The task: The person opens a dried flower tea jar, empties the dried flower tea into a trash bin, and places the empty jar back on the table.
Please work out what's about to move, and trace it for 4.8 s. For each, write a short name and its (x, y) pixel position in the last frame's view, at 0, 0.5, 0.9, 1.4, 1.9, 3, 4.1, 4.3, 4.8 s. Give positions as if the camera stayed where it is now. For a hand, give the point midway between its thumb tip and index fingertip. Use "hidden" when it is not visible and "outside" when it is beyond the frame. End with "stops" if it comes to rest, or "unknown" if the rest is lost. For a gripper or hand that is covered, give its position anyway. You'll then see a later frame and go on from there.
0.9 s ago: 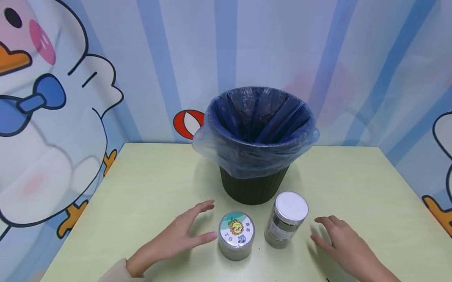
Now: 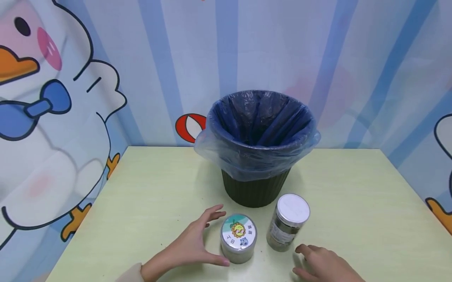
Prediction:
clear plastic jar of dried flower tea: (238, 245) (238, 245) (238, 245) (238, 245) (237, 246) (234, 238) (237, 217) (239, 212) (245, 200)
round jar lid with cartoon sticker: (239, 231) (239, 231) (239, 231) (239, 231) (237, 232) (237, 225) (249, 209) (253, 205) (265, 191)
left hand: (226, 224) (230, 225) (232, 226) (237, 229) (237, 230) (235, 224) (242, 209) (244, 205) (250, 194)
right hand: (288, 254) (265, 255) (250, 244) (240, 235) (228, 224) (226, 218) (233, 203) (236, 198) (250, 186)

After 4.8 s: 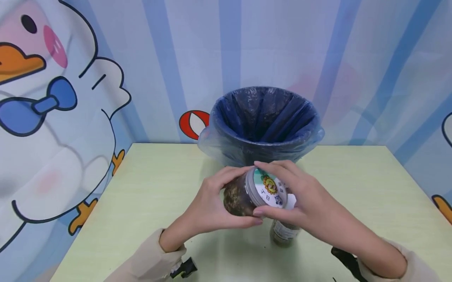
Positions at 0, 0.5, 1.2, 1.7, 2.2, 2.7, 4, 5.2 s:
clear plastic jar of dried flower tea: (248, 196) (248, 183) (252, 182) (252, 183) (253, 187) (252, 185) (252, 180) (251, 179)
round jar lid with cartoon sticker: (268, 187) (273, 174) (278, 174) (280, 176) (281, 181) (279, 178) (280, 171) (280, 174)
left hand: (254, 190) (256, 179) (260, 179) (261, 180) (261, 181) (258, 180) (261, 176) (261, 177)
right hand: (253, 182) (257, 171) (263, 172) (264, 175) (265, 180) (265, 180) (267, 168) (266, 169)

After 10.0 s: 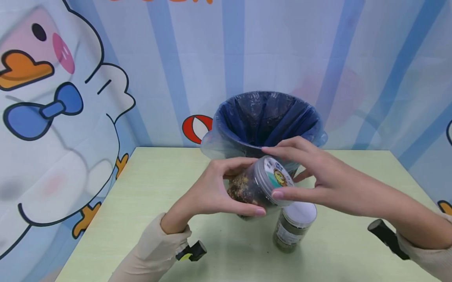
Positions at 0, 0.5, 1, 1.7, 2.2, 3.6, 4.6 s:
round jar lid with cartoon sticker: (277, 179) (278, 180) (280, 181) (279, 183) stops
right hand: (265, 170) (266, 173) (268, 176) (266, 168) (265, 175) (269, 186) (267, 179)

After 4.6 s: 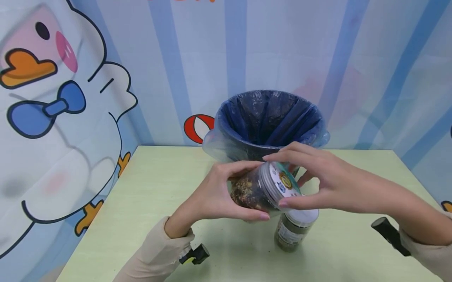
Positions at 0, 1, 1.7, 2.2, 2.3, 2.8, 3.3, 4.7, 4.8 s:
right hand: (269, 178) (265, 177) (267, 170) (269, 183) (268, 179) (267, 178) (267, 168) (271, 182) (271, 181)

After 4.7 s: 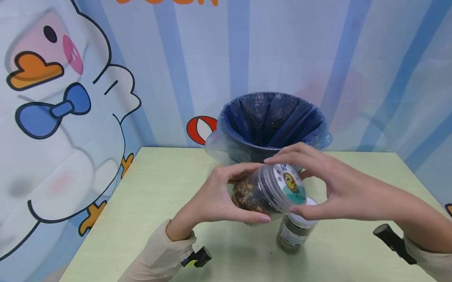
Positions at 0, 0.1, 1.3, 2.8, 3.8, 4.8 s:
clear plastic jar of dried flower tea: (257, 192) (257, 192) (257, 192) (243, 197) (231, 210) (230, 215)
round jar lid with cartoon sticker: (289, 184) (290, 184) (300, 184) (341, 199) (336, 227) (328, 238)
left hand: (262, 188) (262, 188) (258, 187) (242, 190) (231, 200) (229, 205)
right hand: (273, 182) (274, 182) (282, 179) (322, 191) (315, 218) (311, 231)

